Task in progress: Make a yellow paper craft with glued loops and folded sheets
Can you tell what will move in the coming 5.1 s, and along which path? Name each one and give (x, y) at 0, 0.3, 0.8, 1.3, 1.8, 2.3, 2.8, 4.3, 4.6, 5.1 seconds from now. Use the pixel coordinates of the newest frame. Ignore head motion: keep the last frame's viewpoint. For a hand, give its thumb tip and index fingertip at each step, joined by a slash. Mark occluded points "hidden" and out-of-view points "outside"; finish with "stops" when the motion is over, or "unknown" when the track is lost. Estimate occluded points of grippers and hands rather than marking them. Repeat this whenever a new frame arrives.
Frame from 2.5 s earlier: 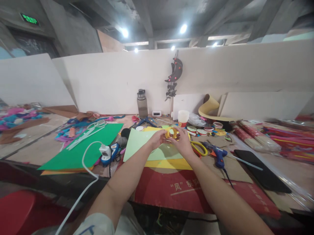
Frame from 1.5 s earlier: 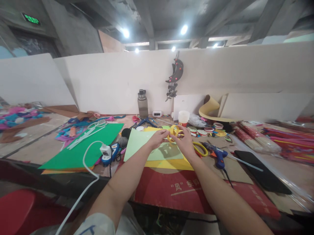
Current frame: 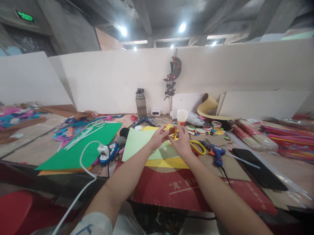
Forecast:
left hand: (170, 131)/(171, 124) (170, 131)/(168, 131) (170, 131)/(166, 132) (170, 131)/(167, 132) (170, 131)/(166, 133) (169, 131)/(164, 132) (168, 128)/(168, 130) unknown

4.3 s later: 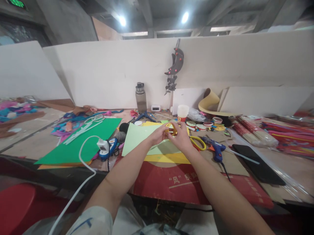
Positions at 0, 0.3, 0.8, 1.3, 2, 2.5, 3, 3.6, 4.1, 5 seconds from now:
large yellow paper loop: (171, 129) (171, 129) (171, 127) (166, 128) (170, 133) (170, 133) (168, 130) (165, 131) (165, 132) (168, 128)
right hand: (168, 132)/(170, 122) (168, 133)/(168, 123) (169, 130)/(172, 118) (168, 131)/(168, 120) (176, 128)/(174, 129) (175, 129)/(173, 130) (173, 127)/(172, 126) (167, 133)/(165, 135) (165, 135)/(164, 136) (169, 132)/(166, 132)

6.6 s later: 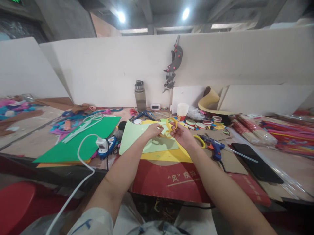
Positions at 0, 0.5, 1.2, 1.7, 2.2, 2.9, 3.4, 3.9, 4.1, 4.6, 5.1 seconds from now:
large yellow paper loop: (172, 124) (167, 128) (161, 124) (160, 124) (159, 123) (158, 122) stops
red and yellow scissors: (198, 140) (198, 140) (198, 140) (186, 135) (174, 127) (172, 130) stops
left hand: (163, 132)/(164, 131) (171, 126)/(171, 125) (165, 121)/(163, 122) (166, 122)/(163, 122) (163, 118)/(160, 119) (158, 116)/(159, 116) (160, 117)/(159, 117) (161, 118)/(159, 117) (161, 118)/(158, 118) stops
right hand: (176, 123)/(173, 123) (171, 125)/(170, 127) (190, 125)/(189, 126) (190, 138)/(190, 133) (174, 131)/(172, 121) (172, 134)/(170, 128) (173, 135)/(171, 128) (173, 135)/(171, 130) stops

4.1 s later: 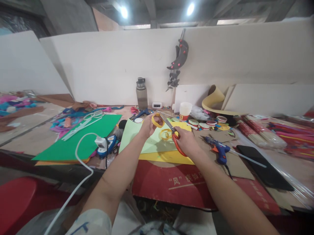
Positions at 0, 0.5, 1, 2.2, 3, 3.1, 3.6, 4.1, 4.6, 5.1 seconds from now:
large yellow paper loop: (158, 120) (158, 120) (158, 120) (159, 120) (158, 120) (158, 120) (156, 119) (155, 118) (156, 122) (170, 152)
red and yellow scissors: (174, 132) (175, 132) (174, 132) (173, 132) (173, 132) (173, 133) (174, 133) (174, 134) (184, 132) (188, 132)
left hand: (162, 118)/(160, 117) (162, 117)/(159, 117) (162, 119)/(159, 119) (164, 119)/(161, 118) (163, 119)/(160, 118) (163, 119)/(160, 118) (161, 115)/(159, 115) (160, 116)/(158, 116) (162, 121)/(160, 121) (172, 138)/(168, 139)
right hand: (175, 135)/(173, 131) (175, 135)/(173, 130) (175, 136)/(173, 131) (175, 135)/(175, 130) (176, 136)/(175, 131) (176, 136)/(175, 131) (176, 135)/(175, 131) (177, 136)/(174, 133) (182, 129)/(182, 127) (187, 135)/(190, 133)

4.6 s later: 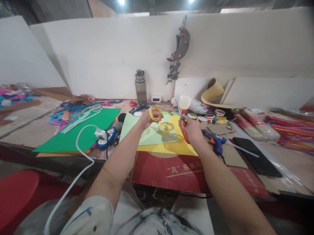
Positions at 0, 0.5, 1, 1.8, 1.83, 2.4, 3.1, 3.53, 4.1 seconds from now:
large yellow paper loop: (155, 114) (168, 143) (168, 143) (168, 143) (168, 143) (168, 143) (177, 132) (181, 126) (183, 124)
medium yellow paper loop: (164, 128) (164, 128) (164, 125) (158, 118) (158, 118) (156, 113) hidden hidden hidden
small yellow paper loop: (168, 127) (168, 127) (168, 127) (168, 127) (168, 127) (170, 127) (173, 127) (165, 122) (160, 118)
red and yellow scissors: (183, 123) (186, 124) (186, 128) (192, 130) stops
left hand: (161, 114)/(159, 114) (170, 131)/(167, 132) (165, 133)/(168, 121) (163, 121)/(157, 116) (163, 122)/(158, 117) (162, 117)/(157, 108) (178, 137)/(176, 122) (169, 128)/(167, 116) (163, 122)/(161, 111)
right hand: (181, 122)/(181, 120) (185, 127)/(188, 126) (187, 129)/(188, 128) (173, 130)/(171, 126) (171, 131)/(169, 128) (169, 132)/(169, 128) (196, 122)/(195, 119) (179, 125)/(177, 126) (165, 141)/(166, 133)

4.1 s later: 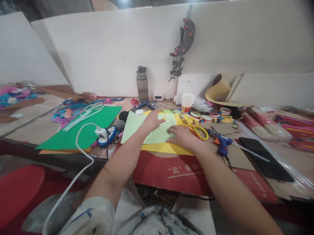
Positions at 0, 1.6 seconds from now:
light green paper sheet: (148, 128) (177, 105)
left hand: (164, 120)/(163, 109) (184, 153)/(183, 145)
right hand: (167, 140)/(167, 131) (215, 109)/(207, 111)

